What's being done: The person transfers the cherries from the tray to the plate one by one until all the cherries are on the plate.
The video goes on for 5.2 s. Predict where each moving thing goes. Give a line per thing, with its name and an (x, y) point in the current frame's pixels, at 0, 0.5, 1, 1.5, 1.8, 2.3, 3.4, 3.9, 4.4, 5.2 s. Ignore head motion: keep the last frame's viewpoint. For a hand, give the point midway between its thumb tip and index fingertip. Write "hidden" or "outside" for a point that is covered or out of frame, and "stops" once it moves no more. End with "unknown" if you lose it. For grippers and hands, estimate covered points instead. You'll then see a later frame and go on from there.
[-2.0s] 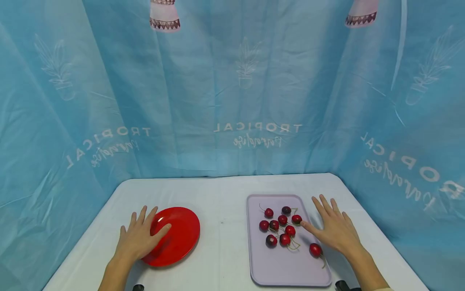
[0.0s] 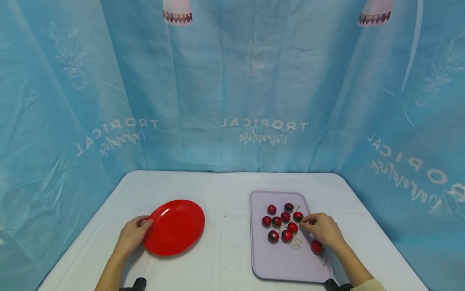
single dark red cherry: (286, 217) (286, 218) (289, 215) (285, 210) (280, 208) (272, 206) (249, 206) (240, 208) (228, 210) (206, 212)
right hand: (302, 226) (304, 223) (306, 217) (302, 211) (297, 209) (287, 206) (265, 204) (255, 205) (243, 206) (221, 208)

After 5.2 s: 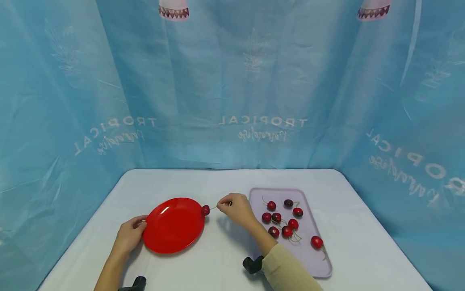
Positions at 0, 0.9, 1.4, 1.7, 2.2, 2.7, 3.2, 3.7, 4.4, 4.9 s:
single dark red cherry: (206, 210) (187, 217) (177, 226) stops
right hand: (220, 206) (201, 212) (189, 219) (187, 225) (191, 222) (203, 223) (217, 219) (232, 221) (257, 224) (265, 226)

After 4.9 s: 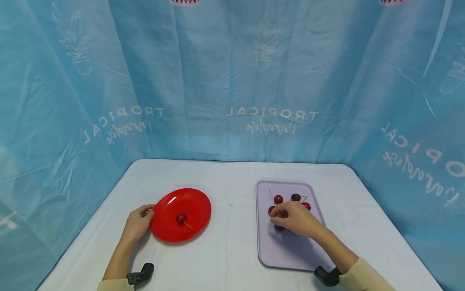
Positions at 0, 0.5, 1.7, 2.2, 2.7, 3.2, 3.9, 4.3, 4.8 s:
pair of red cherries: (298, 223) (298, 223) (298, 223) (296, 224) (294, 222) (289, 214) (276, 207) (266, 208) (255, 206)
right hand: (272, 220) (288, 222) (308, 231) (308, 234) (307, 228) (302, 222) (290, 215) (280, 213) (268, 211)

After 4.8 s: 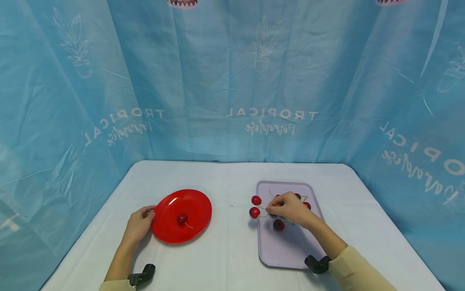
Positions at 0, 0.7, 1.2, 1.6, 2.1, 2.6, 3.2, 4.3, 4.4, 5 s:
pair of red cherries: (255, 206) (241, 207) (233, 207) (227, 208) (216, 210) (209, 211) (198, 213) (189, 220) stops
right hand: (268, 211) (254, 211) (245, 210) (238, 211) (227, 213) (220, 213) (209, 213) (198, 222) (198, 222) (206, 221)

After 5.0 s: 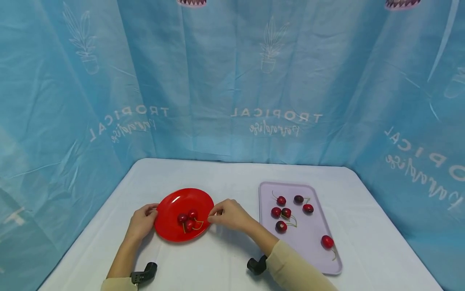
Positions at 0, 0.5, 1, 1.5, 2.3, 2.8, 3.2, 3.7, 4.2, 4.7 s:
right hand: (209, 220) (220, 219) (226, 220) (234, 218) (250, 215) (260, 213) (267, 211) (277, 210) (285, 213) (286, 217)

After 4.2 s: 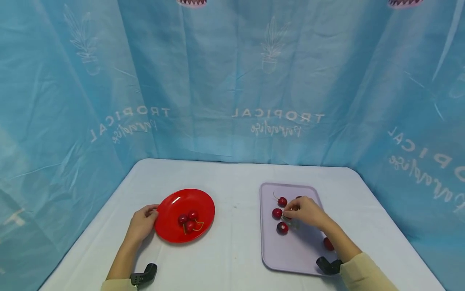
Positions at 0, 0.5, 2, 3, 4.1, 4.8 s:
single dark red cherry: (277, 213) (278, 213) (273, 205) (252, 201) (231, 203) (215, 205)
right hand: (286, 214) (287, 219) (284, 212) (263, 207) (241, 207) (224, 208)

